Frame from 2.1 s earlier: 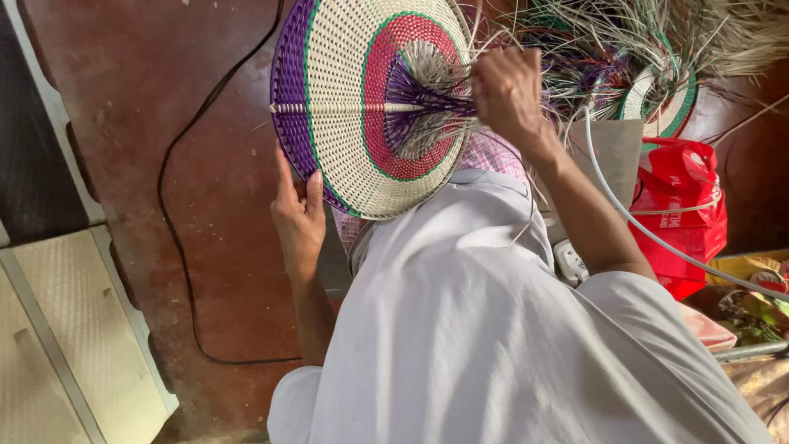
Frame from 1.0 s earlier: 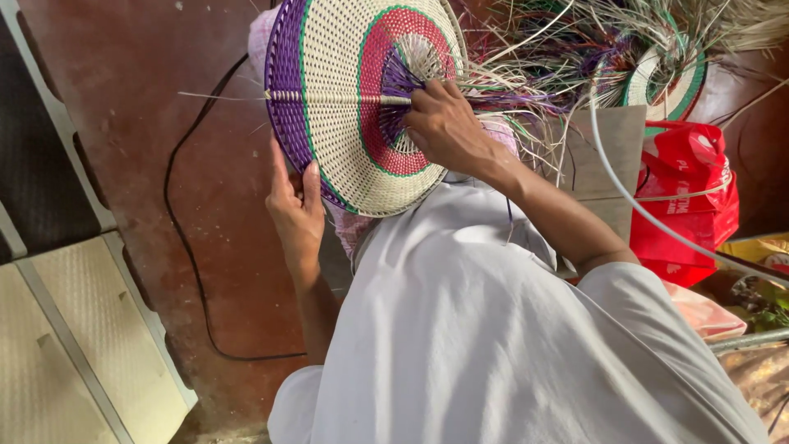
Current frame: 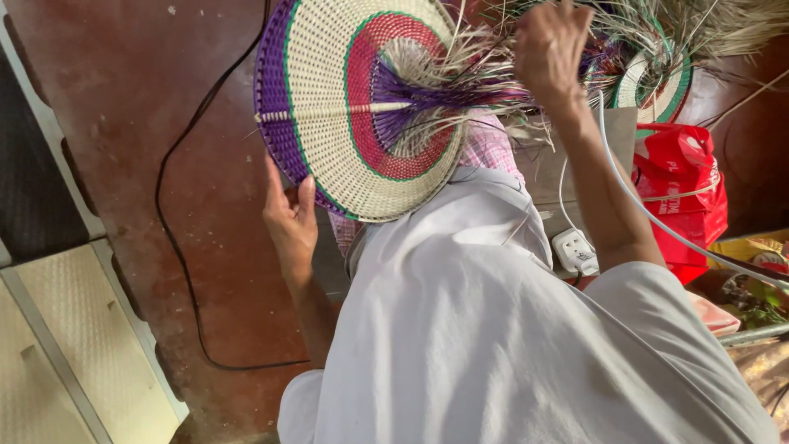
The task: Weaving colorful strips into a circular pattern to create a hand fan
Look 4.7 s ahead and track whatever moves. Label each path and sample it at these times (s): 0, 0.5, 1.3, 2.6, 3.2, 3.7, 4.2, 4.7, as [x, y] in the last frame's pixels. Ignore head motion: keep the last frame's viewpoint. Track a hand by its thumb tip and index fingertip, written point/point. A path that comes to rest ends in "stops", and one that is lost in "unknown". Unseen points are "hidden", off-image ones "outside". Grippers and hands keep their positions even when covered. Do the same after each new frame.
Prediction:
left hand: [308, 181]/[268, 155] [308, 168]/[267, 137] [311, 168]/[269, 139] [321, 177]/[270, 148] [320, 184]/[267, 152] [321, 170]/[271, 138] [326, 169]/[274, 138] [326, 174]/[274, 142]
right hand: [537, 27]/[527, 24] [476, 37]/[471, 0] [395, 132]/[400, 132] [413, 158]/[419, 155] [504, 29]/[498, 40] unknown

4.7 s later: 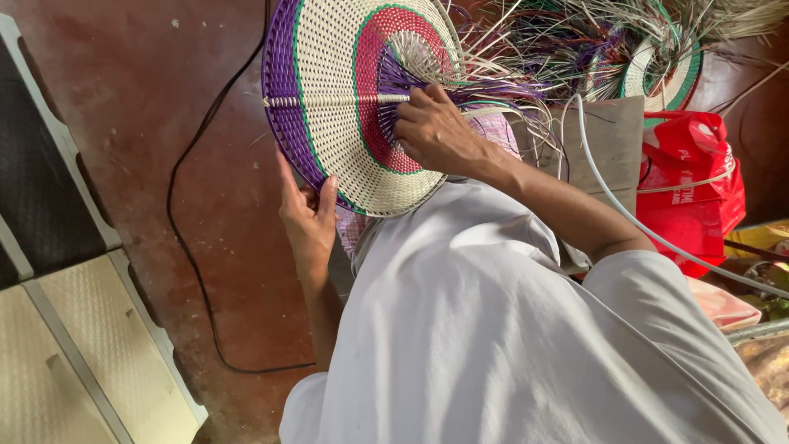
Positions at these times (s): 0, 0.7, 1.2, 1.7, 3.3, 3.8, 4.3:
left hand: [329, 178]/[276, 149] [346, 186]/[299, 158] [321, 204]/[274, 173] [323, 184]/[278, 154] [318, 200]/[268, 167] [330, 185]/[278, 151] [336, 187]/[284, 156]
right hand: [396, 139]/[405, 139] [437, 104]/[427, 109] unknown

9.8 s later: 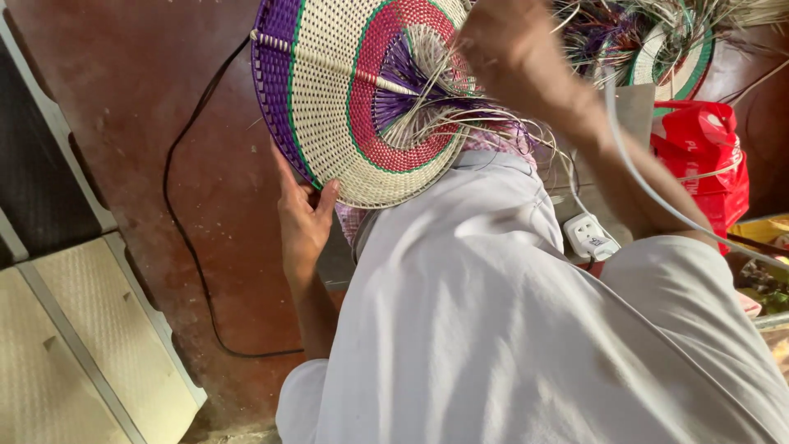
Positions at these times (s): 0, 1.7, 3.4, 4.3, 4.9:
round woven hand fan: [365, 81] [369, 84] [376, 77] [381, 64] [382, 53]
left hand: [331, 178]/[269, 143] [330, 176]/[267, 134] [330, 163]/[273, 121] [343, 161]/[319, 135] [347, 164]/[299, 133]

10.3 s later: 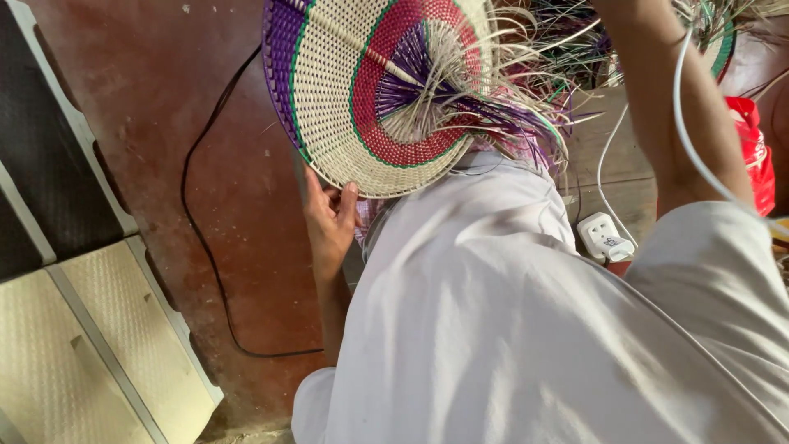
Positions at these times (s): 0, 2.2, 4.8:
round woven hand fan: [378, 72] [409, 22] [409, 31]
left hand: [350, 186]/[305, 156] [345, 96]/[309, 53] [375, 124]/[323, 93]
right hand: [460, 18]/[452, 1] [435, 61]/[438, 51] [428, 84]/[441, 76]

